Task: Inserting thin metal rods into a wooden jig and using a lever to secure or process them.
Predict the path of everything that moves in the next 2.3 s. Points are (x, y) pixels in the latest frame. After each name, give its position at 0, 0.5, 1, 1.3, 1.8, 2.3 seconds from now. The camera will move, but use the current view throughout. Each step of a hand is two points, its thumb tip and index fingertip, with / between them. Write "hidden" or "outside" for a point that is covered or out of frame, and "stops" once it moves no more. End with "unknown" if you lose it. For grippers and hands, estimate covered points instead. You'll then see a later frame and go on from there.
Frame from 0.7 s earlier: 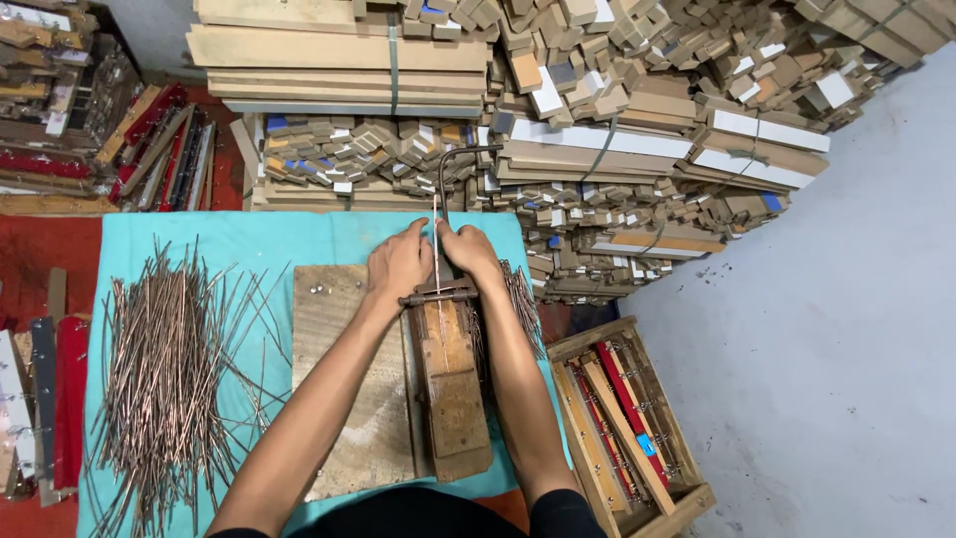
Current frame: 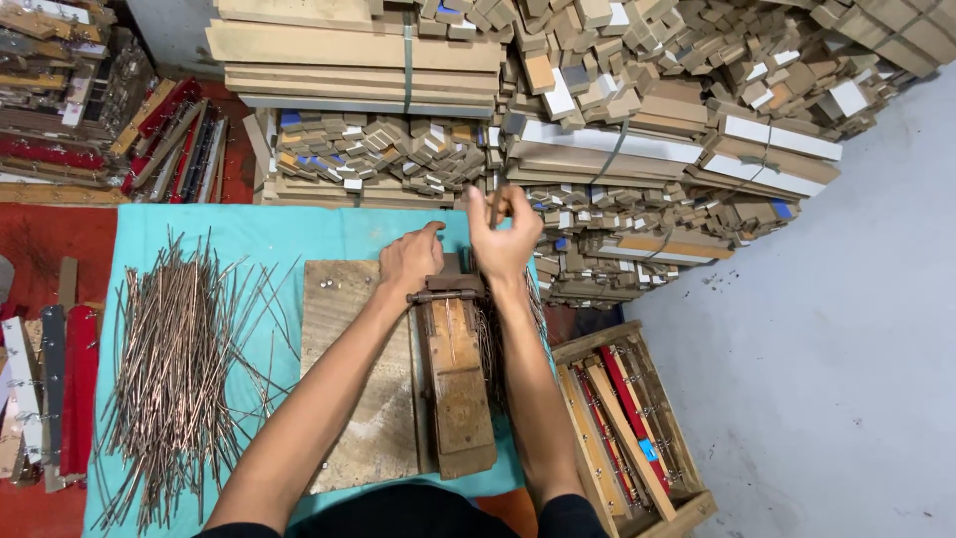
bent metal lever handle: (496, 206) (533, 416) (549, 380) (495, 225) (467, 205) (451, 232)
right hand: (475, 194)/(481, 204) (499, 354)/(513, 353) (515, 302)/(515, 294) (463, 249)/(472, 233) (465, 244)/(458, 260) (455, 254)/(459, 300)

